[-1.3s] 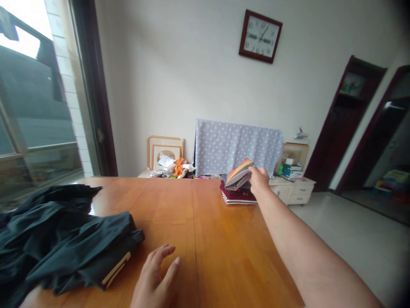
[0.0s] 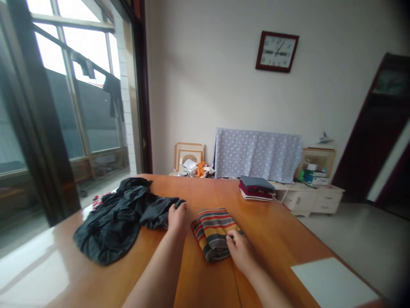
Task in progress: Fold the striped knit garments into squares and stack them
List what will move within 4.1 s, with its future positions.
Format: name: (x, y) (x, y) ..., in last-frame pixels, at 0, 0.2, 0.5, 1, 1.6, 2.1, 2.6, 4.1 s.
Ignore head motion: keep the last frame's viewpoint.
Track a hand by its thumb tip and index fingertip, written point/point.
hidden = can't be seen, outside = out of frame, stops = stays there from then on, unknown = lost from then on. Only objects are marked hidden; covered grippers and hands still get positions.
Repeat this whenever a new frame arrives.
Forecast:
multicolored striped knit sweater: (216, 233) (214, 234) (213, 234) (216, 230) (212, 249) (215, 256) (220, 254) (194, 254)
black garment with pale logo: (159, 213) (141, 217) (108, 225) stops
right hand: (229, 238)/(226, 238) (228, 239)/(226, 239) (228, 237)/(226, 239) (210, 242)/(215, 238) (261, 243)/(258, 242) (263, 244)/(263, 239) (280, 245)/(279, 249) (266, 241)/(269, 245)

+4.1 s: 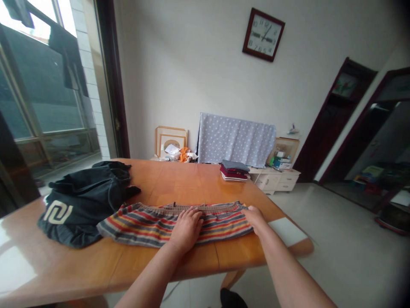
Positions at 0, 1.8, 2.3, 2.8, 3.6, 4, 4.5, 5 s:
multicolored striped knit sweater: (178, 224) (165, 228) (165, 228) (169, 228) (177, 227) (192, 226) (192, 224) (196, 224)
left hand: (203, 221)/(204, 216) (113, 223)/(102, 219) (121, 222)/(116, 222) (130, 214)/(128, 209) (160, 199)/(157, 196) (194, 201)/(191, 200) (170, 204)/(170, 208) (182, 210)/(181, 211)
right hand: (240, 211)/(241, 214) (196, 201)/(194, 203) (180, 220)/(183, 210) (178, 227)/(182, 213) (189, 210)/(189, 204) (215, 195)/(200, 202) (206, 210)/(207, 199) (218, 215)/(219, 205)

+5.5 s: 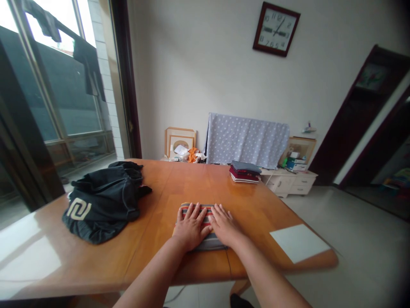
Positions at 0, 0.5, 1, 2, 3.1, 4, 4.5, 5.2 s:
multicolored striped knit sweater: (206, 228) (207, 228) (209, 226) (202, 227) (202, 227) (202, 227) (204, 226) (184, 224)
left hand: (212, 227)/(208, 210) (211, 227)/(206, 211) (208, 224)/(202, 208) (166, 228)/(166, 223) (188, 243)/(187, 223) (188, 237)/(187, 220) (185, 235)/(184, 220) (132, 220)/(153, 211)
right hand: (211, 216)/(211, 206) (212, 221)/(213, 208) (216, 216)/(216, 206) (235, 212)/(231, 210) (208, 233)/(208, 220) (226, 215)/(225, 209) (221, 219)/(228, 229) (190, 192)/(186, 191)

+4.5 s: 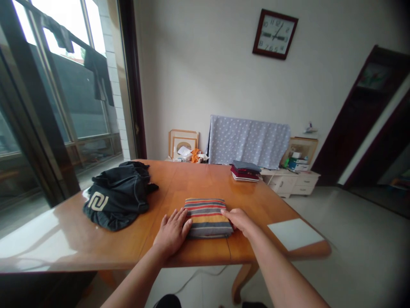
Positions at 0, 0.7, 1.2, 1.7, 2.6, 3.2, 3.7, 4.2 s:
multicolored striped knit sweater: (207, 218) (188, 216) (186, 219) (216, 225) (211, 214) (211, 212) (213, 226) (208, 233)
left hand: (190, 223)/(189, 212) (145, 209)/(162, 203) (154, 213)/(151, 206) (159, 209)/(155, 202) (182, 197)/(181, 198) (170, 203)/(177, 193) (180, 215)/(184, 216) unknown
right hand: (221, 211)/(228, 220) (194, 184)/(191, 184) (218, 209)/(217, 210) (280, 216)/(281, 214) (246, 199)/(242, 198) (252, 208)/(246, 206) (258, 215)/(253, 218) (238, 199)/(236, 200)

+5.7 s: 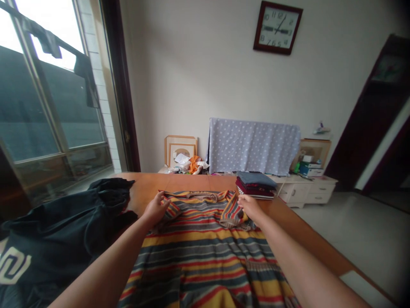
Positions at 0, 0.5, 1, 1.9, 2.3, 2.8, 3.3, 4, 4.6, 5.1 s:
multicolored striped knit sweater: (204, 248) (205, 276) (203, 279) (210, 291) (202, 285) (203, 289) (203, 296) (199, 307) outside (185, 296)
left hand: (171, 199)/(164, 191) (162, 231)/(160, 221) (162, 307)/(157, 268) outside/(149, 275) outside/(152, 283) outside/(152, 283) outside/(150, 285) outside outside outside
right hand: (238, 199)/(236, 198) (254, 232)/(251, 233) unknown

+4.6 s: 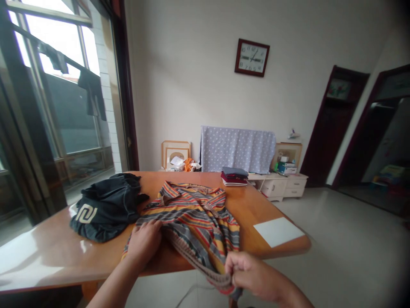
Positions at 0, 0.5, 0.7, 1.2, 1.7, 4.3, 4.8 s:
multicolored striped knit sweater: (192, 224) (186, 223) (190, 225) (205, 233) (199, 235) (200, 216) (204, 220)
left hand: (159, 232)/(163, 228) (154, 234)/(157, 237) (152, 232)/(158, 226) (158, 213)/(157, 211) (174, 232)/(165, 240) (170, 182)/(169, 183) (166, 204)/(159, 208)
right hand: (232, 284)/(230, 281) (219, 212)/(219, 203) (224, 218)/(221, 218) (255, 237)/(255, 242) unknown

